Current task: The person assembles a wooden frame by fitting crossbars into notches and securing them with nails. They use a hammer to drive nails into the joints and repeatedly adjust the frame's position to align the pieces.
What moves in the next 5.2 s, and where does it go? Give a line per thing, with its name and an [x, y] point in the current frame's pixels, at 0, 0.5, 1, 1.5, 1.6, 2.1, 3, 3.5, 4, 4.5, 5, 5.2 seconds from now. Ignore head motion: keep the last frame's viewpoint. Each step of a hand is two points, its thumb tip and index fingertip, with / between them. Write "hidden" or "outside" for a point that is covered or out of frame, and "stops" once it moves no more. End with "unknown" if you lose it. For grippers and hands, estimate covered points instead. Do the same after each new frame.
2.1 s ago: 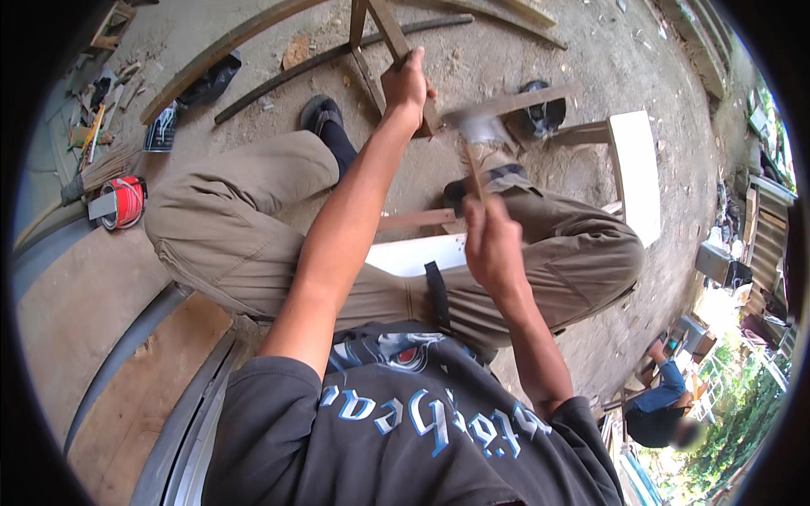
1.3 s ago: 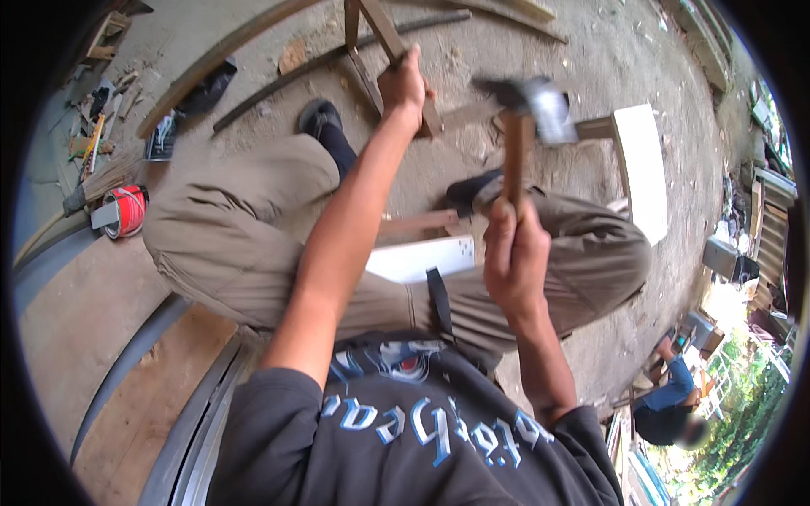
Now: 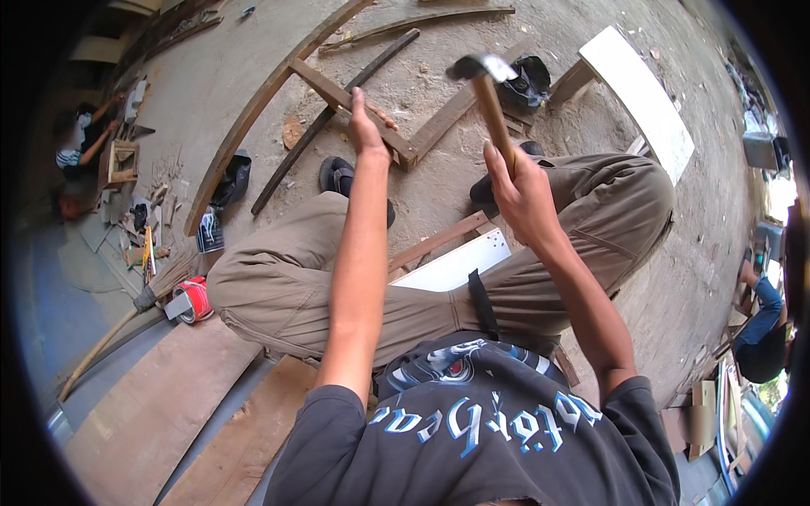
claw hammer with wooden handle: [491, 111] [525, 125] [518, 133] [531, 127] [533, 123] [517, 114] [486, 137] [497, 124] stops
wooden chair frame: [352, 108] [329, 89] [325, 90] [345, 108] [343, 109] [340, 122] [347, 124] [350, 132] [347, 127] [353, 113] stops
black plastic bag of nails: [523, 83] [523, 83] [523, 83] [523, 83] [523, 83] [523, 83] [523, 83] [521, 73] [521, 76] [532, 98] [513, 201] [509, 202]
left hand: [356, 88]/[371, 108] [314, 59]/[323, 75] [309, 60]/[315, 77] [340, 83]/[346, 98] [344, 90]/[350, 104] [343, 105]/[322, 112] [338, 103]/[320, 99] [350, 105]/[351, 97] [334, 99]/[336, 91] [475, 115]/[480, 107] [460, 162]/[504, 168] [461, 164]/[511, 171]
right hand: [485, 152]/[496, 170] [493, 140]/[491, 159] [494, 144]/[501, 167] [523, 145]/[531, 150] [526, 141]/[533, 146] [514, 140]/[523, 141] [489, 139]/[500, 136] [510, 92]/[525, 78] [517, 97]/[521, 93] [544, 97]/[548, 96] [459, 242]/[474, 237] [473, 248]/[487, 251]

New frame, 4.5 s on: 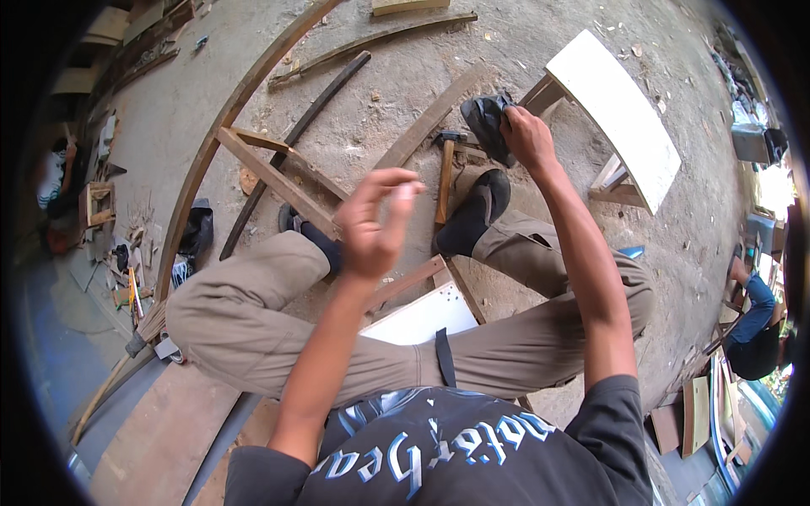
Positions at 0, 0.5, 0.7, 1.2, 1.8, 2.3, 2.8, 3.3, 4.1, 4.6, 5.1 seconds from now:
black plastic bag of nails: [489, 126] [459, 261] [451, 272] [453, 295] [423, 251] [422, 242] [432, 239] [438, 229] [448, 221] [445, 219] [462, 206]
left hand: [400, 190]/[408, 177] [406, 217]/[456, 216] [404, 225]/[459, 226] [422, 266]/[458, 250] [424, 259]/[424, 224] [419, 246]/[423, 220] [423, 236]/[430, 216] [427, 220]/[438, 200] [426, 206]/[451, 186] [418, 204]/[451, 182] [420, 209]/[442, 192]
right hand: [502, 124]/[507, 121] [397, 323]/[414, 313] [405, 339]/[424, 334] [457, 299]/[455, 280] [423, 273]/[424, 233] [424, 270]/[415, 245] [517, 185]/[519, 178] [517, 172]/[516, 178] [523, 169]/[525, 176] [478, 205]/[483, 180] [491, 199]/[494, 196]

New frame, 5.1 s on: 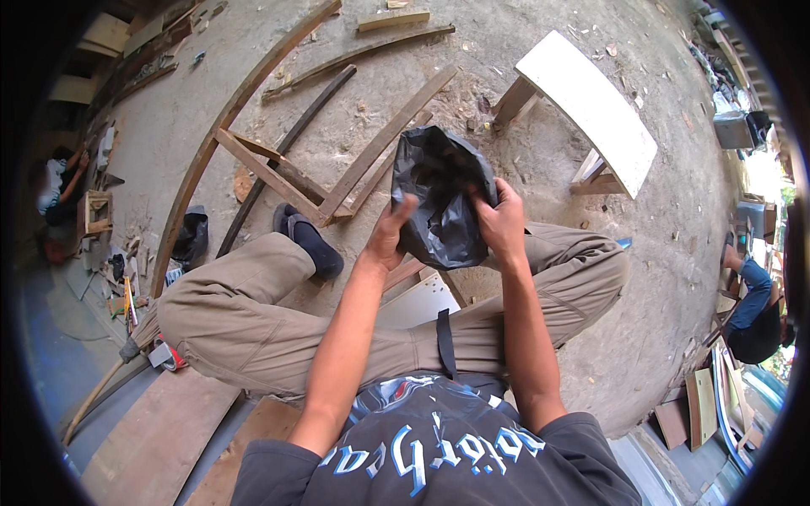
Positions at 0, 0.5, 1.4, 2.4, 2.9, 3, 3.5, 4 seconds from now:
black plastic bag of nails: [443, 196] [444, 200] [437, 194] [441, 198] [434, 196] [435, 196] [438, 195] [474, 184]
left hand: [402, 196]/[423, 184] [407, 201]/[428, 188] [384, 174]/[424, 165] [378, 182]/[414, 174] [376, 182]/[413, 169] [376, 183]/[412, 169] [374, 182]/[411, 168] [425, 168]/[457, 160]
right hand: [469, 187]/[473, 186] [497, 191]/[514, 187] [446, 250]/[430, 240] [450, 224]/[453, 206] [486, 182]/[470, 183] [490, 183]/[475, 184] [498, 194]/[481, 191] [477, 207]/[494, 178]

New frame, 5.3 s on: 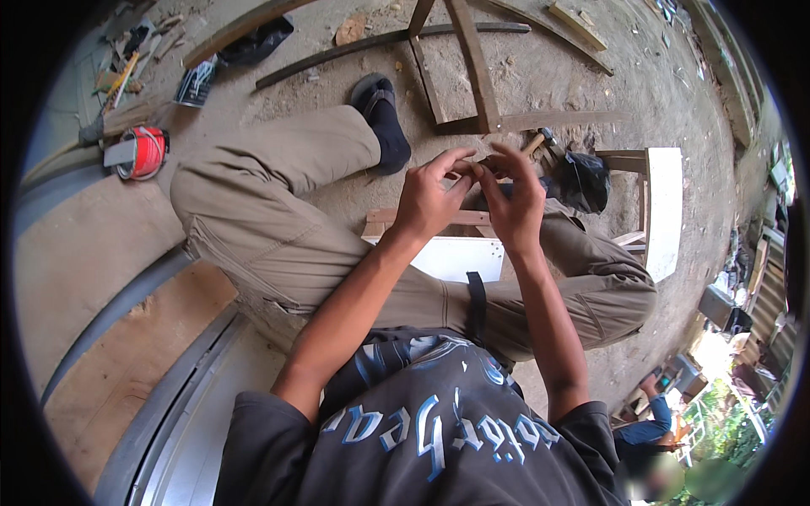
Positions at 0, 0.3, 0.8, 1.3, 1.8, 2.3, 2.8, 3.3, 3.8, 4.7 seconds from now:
metal nail: [478, 166] hidden hidden hidden hidden hidden [509, 119] [497, 119] [490, 119] [481, 114]
left hand: [475, 175]/[476, 150] [457, 122]/[456, 114] [467, 126]/[467, 114] [473, 123]/[472, 113] [472, 123]/[474, 113] [455, 119]/[458, 112] [464, 104]/[468, 98] [493, 92]/[491, 99] [483, 93]/[483, 98] [474, 124]/[481, 109]
right hand: [479, 171]/[493, 145] [533, 137]/[548, 123] [525, 130]/[541, 118] [522, 129]/[538, 118] [496, 129]/[501, 117] [493, 123]/[495, 114] [523, 117]/[526, 110] [509, 120]/[514, 109] [499, 123]/[505, 111] [488, 131]/[487, 120]

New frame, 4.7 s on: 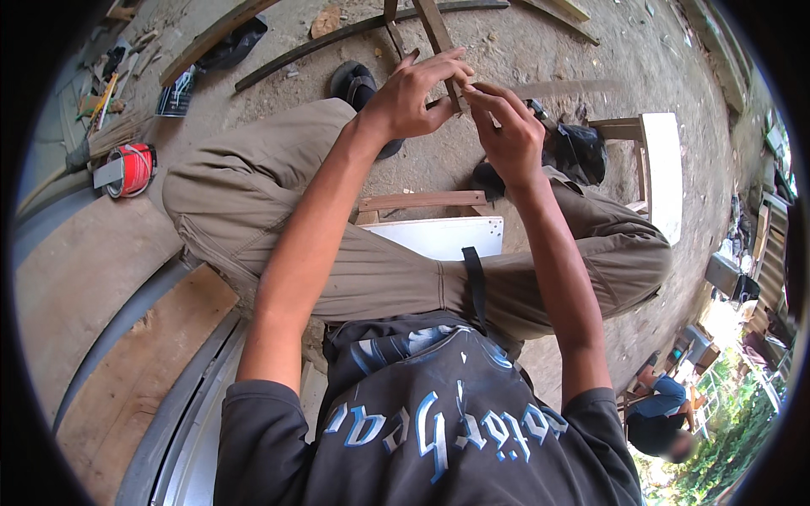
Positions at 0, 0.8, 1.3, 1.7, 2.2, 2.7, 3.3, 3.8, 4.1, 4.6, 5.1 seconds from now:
claw hammer with wooden handle: [534, 111] [534, 111] [534, 111] [513, 128] [515, 129] [549, 122] [609, 123] [603, 82] [568, 65] [550, 69] [519, 138]
wooden chair frame: [434, 32] [433, 33] [429, 28] [440, 23] [445, 20] [449, 25] [447, 30] [447, 20] [443, 23] [440, 13] [429, 12]
metal nail: [463, 86] [464, 91] [454, 94] [451, 99] [444, 100] [444, 86] [450, 86] [445, 101] [443, 118] [453, 106] [463, 93]
left hand: [457, 98]/[463, 82] [454, 101]/[465, 85] [457, 100]/[454, 90] [452, 107]/[448, 98] [451, 107]/[446, 101] [441, 92]/[446, 91] [446, 90]/[451, 89] [449, 106]/[448, 101] [447, 117]/[447, 110] [454, 109]/[456, 102] [463, 103]/[464, 95]
right hand: [473, 102]/[469, 90] [474, 101]/[472, 89] [498, 93]/[516, 82] [495, 137]/[506, 145] [501, 133]/[503, 144] [541, 117]/[531, 128] [595, 115]/[582, 120] [581, 99]/[565, 90] [555, 86]/[536, 82] [536, 111]/[519, 109] [524, 195]/[521, 194]

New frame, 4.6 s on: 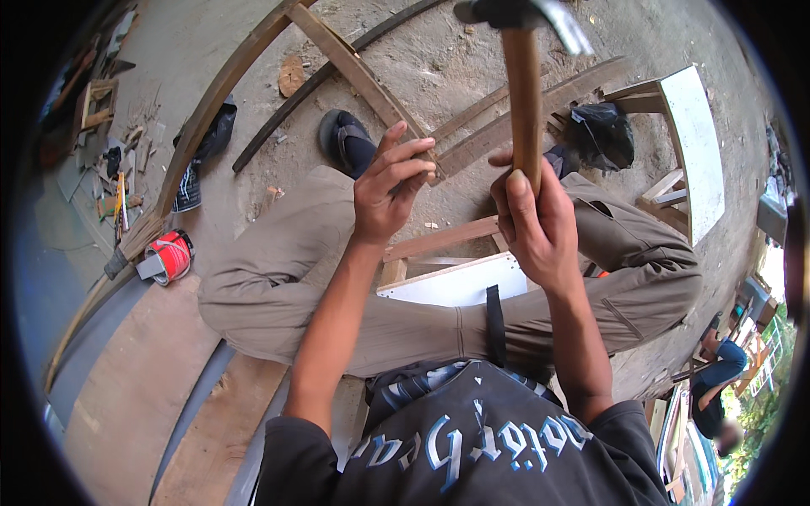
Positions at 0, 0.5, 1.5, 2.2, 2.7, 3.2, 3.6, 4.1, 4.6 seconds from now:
claw hammer with wooden handle: [525, 95] [506, 197] [507, 211] [498, 214] [503, 215] [523, 209] [502, 214] [511, 200] [507, 206]
wooden chair frame: [364, 78] [359, 75] [360, 80] [358, 77] [358, 78] [362, 78] [356, 75] [355, 69] [365, 60]
left hand: [431, 173]/[430, 166] [439, 162]/[437, 154] [439, 161]/[438, 152] [442, 164]/[441, 156] [442, 164]/[443, 154] [440, 162]/[439, 152] [441, 163]/[441, 155] [444, 114]/[441, 102] [450, 100]/[422, 107]
right hand: [512, 177]/[496, 167] [516, 270]/[519, 259] [518, 282]/[524, 258] [519, 287]/[525, 260] [516, 286]/[523, 261] [516, 291]/[524, 274] [517, 280]/[531, 272] [513, 274]/[520, 264] [519, 278]/[528, 270]

